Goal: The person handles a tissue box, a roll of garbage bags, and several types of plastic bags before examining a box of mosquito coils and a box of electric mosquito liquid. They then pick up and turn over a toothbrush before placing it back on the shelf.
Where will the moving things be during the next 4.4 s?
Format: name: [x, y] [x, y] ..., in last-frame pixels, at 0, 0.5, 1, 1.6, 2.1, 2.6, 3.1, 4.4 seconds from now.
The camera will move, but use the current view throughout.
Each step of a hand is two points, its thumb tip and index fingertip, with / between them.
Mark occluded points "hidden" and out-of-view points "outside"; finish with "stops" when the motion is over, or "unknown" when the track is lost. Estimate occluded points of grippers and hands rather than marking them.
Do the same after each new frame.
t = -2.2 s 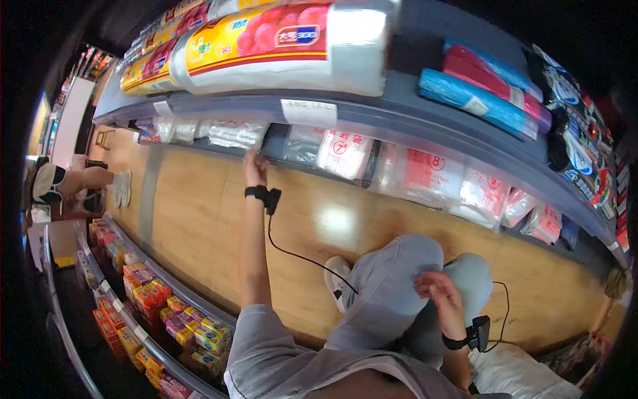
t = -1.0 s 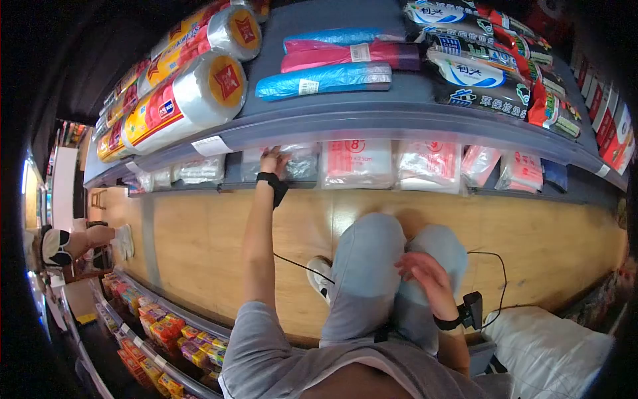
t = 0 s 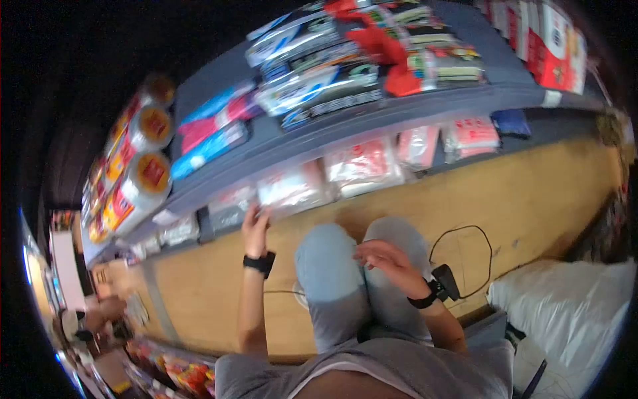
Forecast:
clear pack of plastic bags with red print: [290, 187] [313, 182] [313, 182] [313, 182] [313, 182] hidden hidden hidden
left hand: [265, 211]/[261, 202] [320, 227]/[317, 212] [341, 266]/[346, 258] [422, 211]/[426, 207] [555, 189]/[547, 195] [585, 203]/[570, 208] unknown
right hand: [371, 258]/[360, 250] [455, 175]/[452, 159] [462, 210]/[459, 203] [461, 302]/[460, 302] [451, 281]/[444, 284] [571, 356]/[566, 348] unknown

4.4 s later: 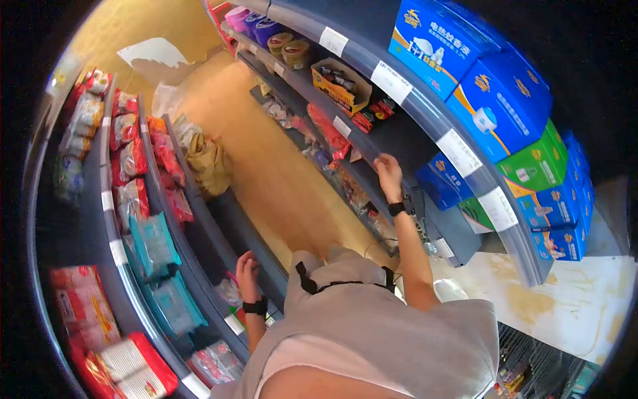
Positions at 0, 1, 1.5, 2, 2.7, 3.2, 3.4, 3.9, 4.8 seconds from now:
flat blue mosquito coil box: [438, 184] [438, 184] [439, 187] [387, 187] [335, 150] [328, 150] [326, 149] [326, 125] [355, 175]
left hand: [250, 258]/[250, 251] [251, 111]/[257, 111] [284, 133]/[289, 134] [326, 152]/[338, 137] [303, 121]/[310, 129] [291, 127]/[305, 125] [289, 127]/[304, 125] [288, 114]/[297, 110] [304, 169]/[320, 170]
right hand: [377, 161]/[380, 156] [410, 176]/[433, 172] [442, 191]/[466, 186] [394, 180]/[405, 186] [336, 172]/[341, 173] [329, 172]/[335, 172] [328, 171]/[333, 171] [316, 159]/[339, 152] [365, 180]/[367, 174]

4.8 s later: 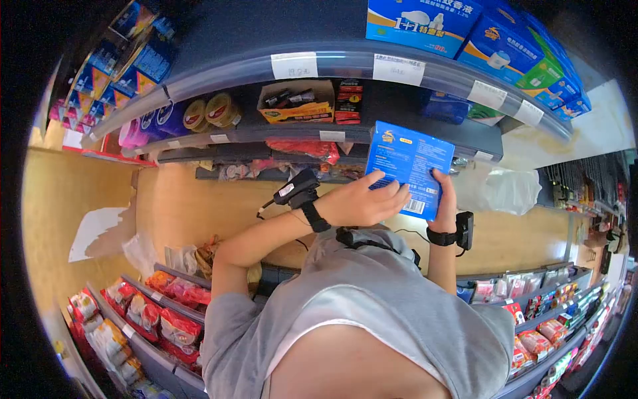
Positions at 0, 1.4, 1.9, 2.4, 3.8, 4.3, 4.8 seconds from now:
flat blue mosquito coil box: [408, 171] [378, 163] [379, 174] [434, 195] [432, 185] [437, 188] [445, 180]
left hand: [388, 208]/[404, 198] [349, 165]/[365, 161] [391, 197]/[417, 208] [383, 183]/[393, 182] [407, 184]/[399, 168] [410, 187]/[406, 171] [414, 178]/[414, 164]
right hand: [436, 171]/[426, 164] [426, 172]/[402, 161] [415, 188]/[411, 171] [463, 190]/[463, 180] [460, 189]/[455, 182] [465, 190]/[459, 184] [472, 187]/[464, 182]

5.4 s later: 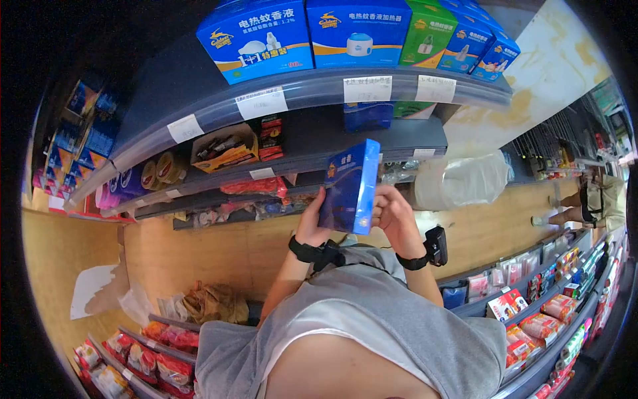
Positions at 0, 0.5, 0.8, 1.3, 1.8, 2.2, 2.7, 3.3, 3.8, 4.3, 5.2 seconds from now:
flat blue mosquito coil box: [350, 188] [356, 190] [371, 183] [370, 115] [374, 121] stops
small blue mosquito liquid box: [496, 58] [496, 58] [496, 58] [496, 58] [496, 58] [496, 58] [496, 58] [501, 61] [529, 70] [498, 133] [509, 160]
left hand: [322, 189]/[340, 184] [327, 188]/[328, 176] [336, 199]/[337, 190] [330, 206]/[340, 202] [328, 203]/[338, 200] [337, 204]/[346, 201] [345, 210]/[353, 207] [353, 212]/[362, 210] [371, 208]/[378, 207] [412, 198]/[418, 193] [487, 187]/[503, 107]
right hand: [394, 200]/[375, 193] [377, 197]/[379, 184] [389, 179]/[390, 166] [383, 114]/[394, 100] [386, 129]/[406, 110] [433, 149]/[429, 131] [513, 73]/[524, 41] [515, 67]/[522, 38] [559, 72]/[553, 56] [532, 113]/[517, 95] [539, 146]/[522, 125]

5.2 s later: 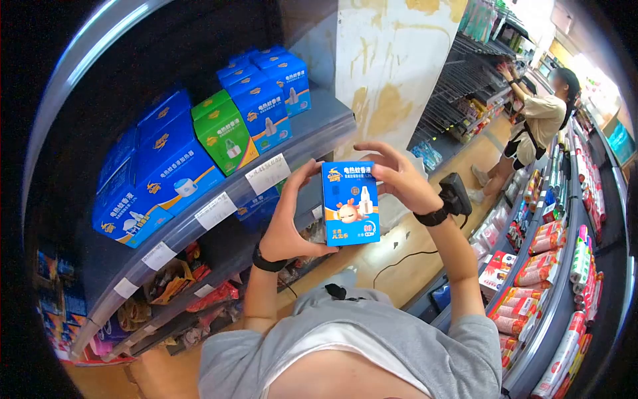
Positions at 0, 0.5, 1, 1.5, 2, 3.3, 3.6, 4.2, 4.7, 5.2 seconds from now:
small blue mosquito liquid box: [351, 202] [358, 190] [372, 193] [359, 194] [347, 190] [304, 98] [298, 105] stops
left hand: [336, 245]/[312, 162] [343, 236]/[321, 147] [365, 239]/[351, 158] [370, 210]/[359, 172] [340, 232]/[302, 150] [376, 203]/[378, 188] [383, 193]/[383, 189] [444, 178]/[444, 175] [483, 184]/[482, 179] [487, 172]/[485, 169]
right hand: [373, 168]/[358, 150] [378, 237]/[398, 147] [390, 229]/[393, 139] [377, 229]/[384, 135] [373, 226]/[367, 138] [327, 109]/[331, 73] [385, 131]/[392, 101] [484, 233]/[490, 229] [517, 203]/[519, 196] [513, 180]/[514, 174]

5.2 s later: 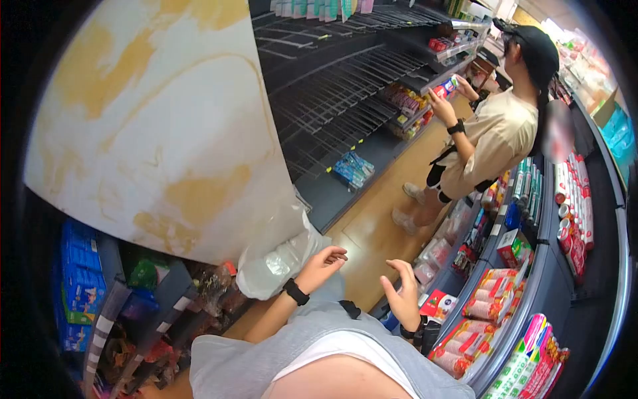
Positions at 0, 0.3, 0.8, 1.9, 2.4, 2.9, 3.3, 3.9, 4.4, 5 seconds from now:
left hand: [342, 262]/[344, 252] [349, 222]/[350, 209] [354, 156]/[379, 175] [528, 108]/[525, 126] [522, 122]/[522, 130] [527, 136]/[526, 140] [534, 152]/[532, 157] [472, 113]/[459, 108] [452, 103]/[430, 92] [401, 60]/[390, 50]
right hand: [385, 279]/[391, 265] [386, 222]/[390, 206] [367, 157]/[368, 142] [392, 117]/[388, 108] [387, 120]/[384, 109] [383, 125]/[378, 111] [386, 123]/[381, 109] [378, 3]/outside outside outside

